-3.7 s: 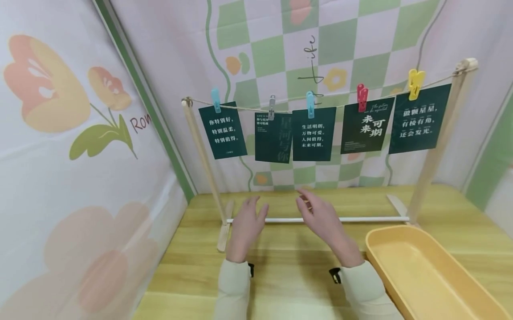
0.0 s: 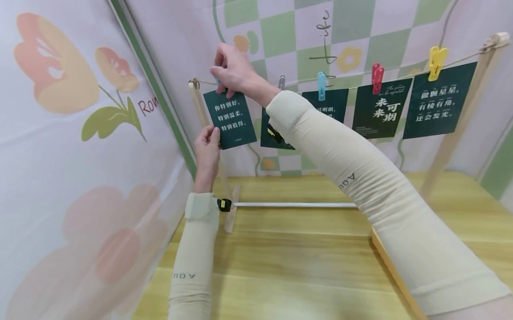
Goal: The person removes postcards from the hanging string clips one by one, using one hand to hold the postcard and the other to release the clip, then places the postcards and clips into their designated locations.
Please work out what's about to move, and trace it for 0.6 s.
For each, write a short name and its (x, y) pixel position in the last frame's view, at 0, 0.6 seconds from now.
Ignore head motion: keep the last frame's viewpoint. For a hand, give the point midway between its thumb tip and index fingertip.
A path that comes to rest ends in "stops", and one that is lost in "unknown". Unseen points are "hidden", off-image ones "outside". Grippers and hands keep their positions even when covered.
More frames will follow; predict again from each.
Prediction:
light blue clothespin: (220, 84) (223, 64)
right hand: (223, 67) (227, 48)

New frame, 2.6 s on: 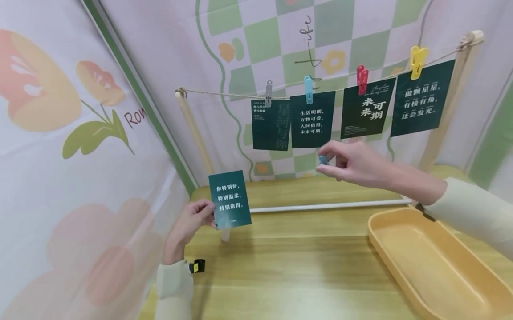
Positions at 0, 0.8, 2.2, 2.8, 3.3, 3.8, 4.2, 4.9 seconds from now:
green postcard with three lines of white text: (230, 199) (232, 220) (237, 251) (236, 258) stops
light blue clothespin: (324, 161) (380, 213) (390, 232) (389, 232) (393, 232) (398, 237) stops
left hand: (227, 208) (230, 227) (234, 251) (232, 256) (225, 246) (227, 228) (233, 209) (240, 189)
right hand: (329, 166) (381, 218) (403, 238) (404, 237) (410, 235) unknown

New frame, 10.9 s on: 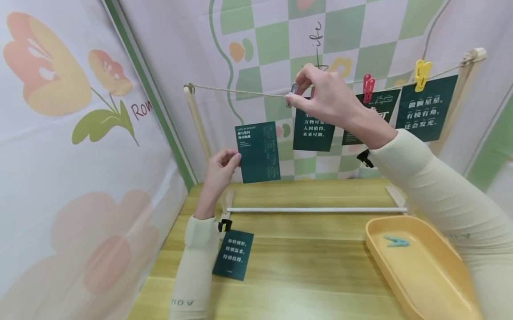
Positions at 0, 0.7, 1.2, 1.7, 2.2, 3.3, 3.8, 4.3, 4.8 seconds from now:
green postcard with small text and faint large characters: (258, 152) (245, 181) (241, 196) (234, 214) (235, 228) (233, 247) (231, 254) (234, 253) (240, 252)
gray clothespin: (292, 92) (311, 118) (328, 145) (354, 177) (368, 199) hidden hidden hidden hidden
left hand: (252, 155) (239, 184) (234, 199) (228, 214) (230, 226) (231, 244) (229, 252) (233, 248) (240, 251)
right hand: (303, 92) (320, 120) (338, 148) (361, 178) (376, 204) (410, 251) (411, 250) (410, 249) (406, 248)

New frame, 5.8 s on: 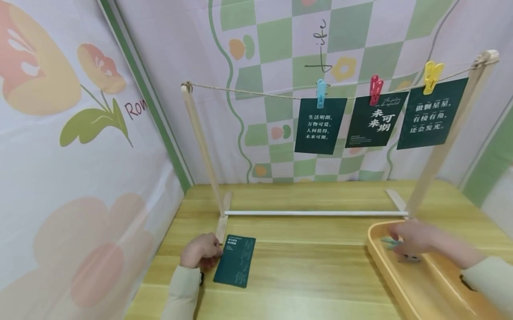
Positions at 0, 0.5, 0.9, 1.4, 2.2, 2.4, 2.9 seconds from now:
left hand: (231, 254) (244, 225) (258, 196) (274, 167) (297, 135) (301, 130) unknown
right hand: (406, 244) (401, 190) (398, 147) (385, 114) (354, 73) (348, 70) unknown

